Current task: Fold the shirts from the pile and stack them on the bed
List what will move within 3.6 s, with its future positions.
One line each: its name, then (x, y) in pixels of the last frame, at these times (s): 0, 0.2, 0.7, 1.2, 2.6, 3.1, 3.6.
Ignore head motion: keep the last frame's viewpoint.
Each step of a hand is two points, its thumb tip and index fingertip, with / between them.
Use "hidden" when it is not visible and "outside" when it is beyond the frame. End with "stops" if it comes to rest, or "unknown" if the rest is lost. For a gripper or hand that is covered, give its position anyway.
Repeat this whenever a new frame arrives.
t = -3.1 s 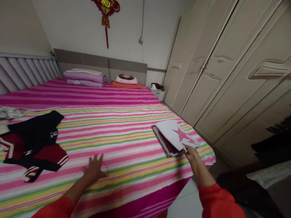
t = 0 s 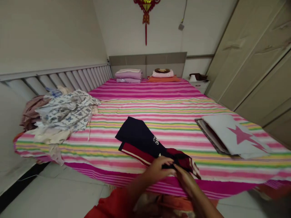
navy T-shirt with red sleeves: (152, 145) (160, 150) (168, 150) (156, 148) (144, 146) (139, 152) (142, 104)
left hand: (173, 173)/(173, 163) (144, 151)/(144, 142) (135, 125)/(133, 127) (137, 134)/(134, 132) (150, 162)/(147, 161) (90, 141)/(89, 144) (106, 76)/(108, 80)
right hand: (172, 162)/(170, 161) (184, 161)/(184, 161) (203, 161)/(204, 161) (185, 165)/(185, 164) (157, 174)/(151, 173) (199, 153)/(195, 151) (193, 85)/(189, 84)

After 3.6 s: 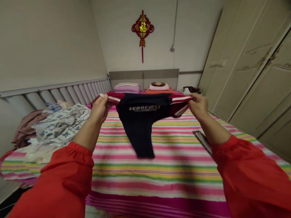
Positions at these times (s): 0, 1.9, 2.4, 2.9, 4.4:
navy T-shirt with red sleeves: (142, 118) (154, 143) (154, 145) stops
right hand: (187, 101)/(184, 100) (192, 165)/(194, 174) (182, 173)/(191, 183) (158, 158)/(155, 151) (160, 128)/(159, 125)

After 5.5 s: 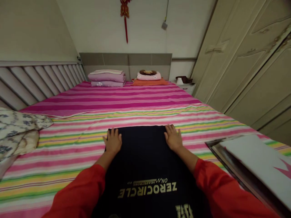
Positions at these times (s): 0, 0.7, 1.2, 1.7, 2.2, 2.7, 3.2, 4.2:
navy T-shirt with red sleeves: (146, 176) (146, 176) (146, 176) (146, 176) (146, 176) (150, 177) (146, 182) (146, 182)
left hand: (121, 136)/(119, 131) (130, 190)/(132, 174) outside/(137, 201) outside/(129, 206) (76, 216)/(82, 192) (68, 195)/(65, 197) (77, 207)/(81, 188) (119, 189)/(118, 174)
right hand: (166, 135)/(165, 128) (168, 181)/(165, 166) outside/(174, 200) outside/(180, 201) (209, 206)/(205, 186) (210, 205)/(206, 187) (209, 205)/(205, 186) (199, 184)/(195, 170)

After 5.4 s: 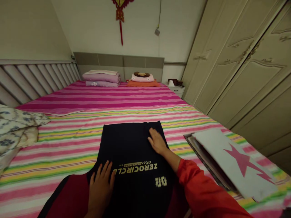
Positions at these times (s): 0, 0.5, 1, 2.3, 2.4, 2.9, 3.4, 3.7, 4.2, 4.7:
left hand: (111, 173)/(111, 162) (112, 174)/(112, 163) (112, 174)/(112, 163) (115, 170)/(114, 161) (129, 166)/(129, 156) (110, 142)/(108, 136) (126, 134)/(127, 129) (133, 128)/(132, 123) (126, 127)/(124, 123) (121, 142)/(120, 136)
right hand: (150, 137)/(150, 130) (152, 127)/(153, 122) (151, 124)/(153, 121) (164, 145)/(166, 139) stops

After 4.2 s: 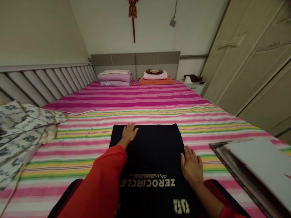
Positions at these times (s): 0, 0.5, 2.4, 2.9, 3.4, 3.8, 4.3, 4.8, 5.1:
navy T-shirt with red sleeves: (147, 174) (147, 174) (149, 172) (148, 184) (149, 186) (150, 189) (147, 195) (147, 203) (147, 203)
left hand: (137, 129)/(135, 124) (131, 146)/(130, 138) unknown
right hand: (182, 154)/(184, 147) (182, 153)/(183, 147) outside outside outside outside outside/(170, 198) outside outside

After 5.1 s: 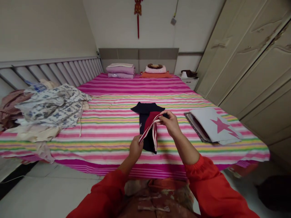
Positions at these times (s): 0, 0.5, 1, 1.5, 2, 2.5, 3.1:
navy T-shirt with red sleeves: (147, 123) (153, 128) (159, 144) (164, 150) (160, 153) (161, 153) (184, 132)
left hand: (142, 141)/(144, 136) (151, 141)/(152, 137) (146, 125)/(140, 121) (161, 118)/(164, 117) (168, 125)/(170, 127) (170, 126)/(169, 127) (136, 103)/(135, 103)
right hand: (159, 117)/(161, 115) (167, 135)/(169, 136) (185, 178)/(172, 159) (191, 199)/(183, 179) unknown

